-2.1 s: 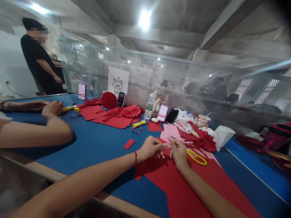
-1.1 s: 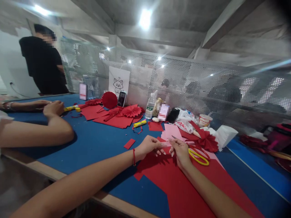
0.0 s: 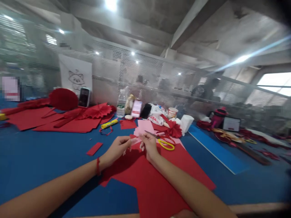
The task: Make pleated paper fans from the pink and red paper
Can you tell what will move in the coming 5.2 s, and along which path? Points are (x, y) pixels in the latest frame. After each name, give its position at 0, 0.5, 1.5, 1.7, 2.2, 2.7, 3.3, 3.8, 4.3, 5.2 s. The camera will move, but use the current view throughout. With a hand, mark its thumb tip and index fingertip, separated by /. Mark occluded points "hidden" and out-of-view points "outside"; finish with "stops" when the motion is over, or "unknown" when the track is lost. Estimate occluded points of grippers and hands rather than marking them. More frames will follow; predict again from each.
small pleated pink paper: (136, 140) (136, 140) (134, 149) (133, 150) (134, 146) (135, 144) stops
left hand: (138, 138)/(130, 149) (140, 140)/(129, 147) (139, 150)/(129, 161) (141, 150)/(133, 163) (140, 149)/(136, 159) (137, 143)/(134, 154) (136, 143)/(134, 142) (135, 145)/(133, 143) (136, 140)/(133, 146) (131, 144)/(130, 148)
right hand: (140, 133)/(140, 138) (140, 132)/(141, 138) (133, 139)/(135, 144) (132, 141)/(134, 145) (131, 141)/(135, 144) (135, 137)/(136, 140) (134, 134)/(137, 137) (136, 135)/(139, 138) (137, 134)/(141, 137) (134, 136)/(140, 146)

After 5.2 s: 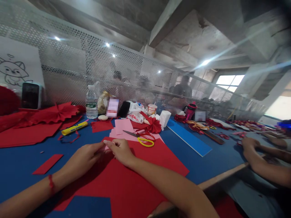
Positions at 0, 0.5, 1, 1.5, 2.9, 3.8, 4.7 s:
small pleated pink paper: (107, 148) (107, 149) (105, 150) (106, 150) (111, 138) (105, 143) (105, 143)
left hand: (103, 150)/(102, 154) (109, 151)/(108, 152) (110, 148)/(109, 157) (112, 149)/(109, 158) (109, 150)/(112, 139) (112, 157)/(114, 148) (107, 152)/(111, 149)
right hand: (105, 141)/(114, 151) (106, 140)/(111, 148) (107, 140)/(110, 151) (110, 137)/(113, 152) (114, 139)/(118, 136) (151, 125)/(153, 123) (152, 125)/(155, 124)

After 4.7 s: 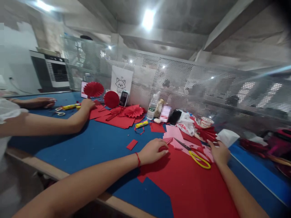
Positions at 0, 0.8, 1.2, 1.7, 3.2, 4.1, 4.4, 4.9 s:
red pleated paper fan with handles: (207, 134) (181, 134) (171, 134) (157, 139) (120, 103) (110, 105) (107, 102) (105, 102)
left hand: (168, 151)/(170, 150) (165, 145)/(169, 140) (164, 147)/(168, 143) (158, 131)/(168, 123) (126, 114)/(116, 101) (108, 115)/(105, 114) (112, 114)/(109, 114) (113, 113)/(110, 114)
right hand: (208, 140)/(211, 141) (180, 127)/(190, 124) (172, 127)/(177, 119) (162, 121)/(158, 121) (144, 145)/(141, 143) stops

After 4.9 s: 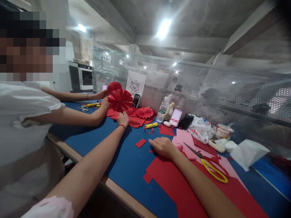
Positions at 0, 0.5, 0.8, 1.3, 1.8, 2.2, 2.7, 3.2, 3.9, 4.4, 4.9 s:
red pleated paper fan with handles: (121, 101) (116, 98) (139, 106) (122, 106) (132, 103) (151, 109) (145, 108) (143, 106) (142, 110) (149, 110) (151, 111)
left hand: (127, 112)/(124, 113) (125, 110)/(124, 111) (135, 113)/(133, 114) (135, 112)/(136, 117) (141, 118)/(139, 122) (146, 126)/(147, 127) (147, 121)/(149, 118) unknown
right hand: (153, 144)/(150, 142) (153, 143)/(150, 143) (153, 143)/(150, 143) (154, 142)/(152, 142) (156, 139)/(152, 136) (158, 115)/(160, 109) (151, 120)/(151, 114) (141, 126)/(142, 115) (149, 119)/(150, 118) (150, 118)/(150, 120) (150, 117)/(148, 118)

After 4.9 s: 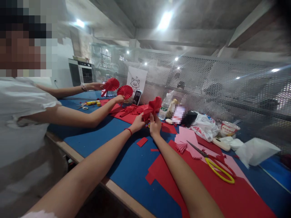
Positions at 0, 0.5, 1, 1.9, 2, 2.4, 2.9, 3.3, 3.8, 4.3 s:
red pleated paper fan with handles: (153, 108) (156, 109) (149, 108) (146, 110) (145, 110) (145, 110) (143, 107) (144, 108) (143, 108) (139, 108)
left hand: (150, 122)/(150, 117) (151, 120)/(151, 116) (144, 108)/(148, 112) (146, 114)/(146, 113) (145, 113)/(145, 113) (143, 113)/(145, 113) (142, 112)/(144, 111) (142, 114)/(146, 112) (147, 116)/(147, 114) (145, 113)/(143, 114)
right hand: (151, 114)/(149, 116) (155, 115)/(154, 117) (148, 118)/(148, 117) (150, 118)/(151, 116) (150, 118)/(151, 117) (149, 118)/(151, 116) (149, 118)/(152, 116) (150, 118)/(150, 115) (151, 118)/(149, 116) (144, 120)/(144, 116)

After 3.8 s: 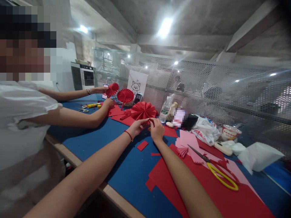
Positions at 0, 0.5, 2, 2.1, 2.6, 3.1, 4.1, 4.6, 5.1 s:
red pleated paper fan with handles: (144, 111) (140, 111) (157, 125) (158, 125) (157, 126) stops
left hand: (148, 119)/(148, 117) (145, 116)/(144, 117) (153, 131)/(152, 130) (153, 131)/(151, 130) unknown
right hand: (152, 121)/(150, 119) (145, 123)/(145, 119) (165, 122)/(166, 123) (165, 121)/(167, 122) (165, 124)/(165, 122) (167, 126)/(166, 125) (166, 126)/(166, 124) (166, 128)/(165, 126) (166, 125)/(166, 123)

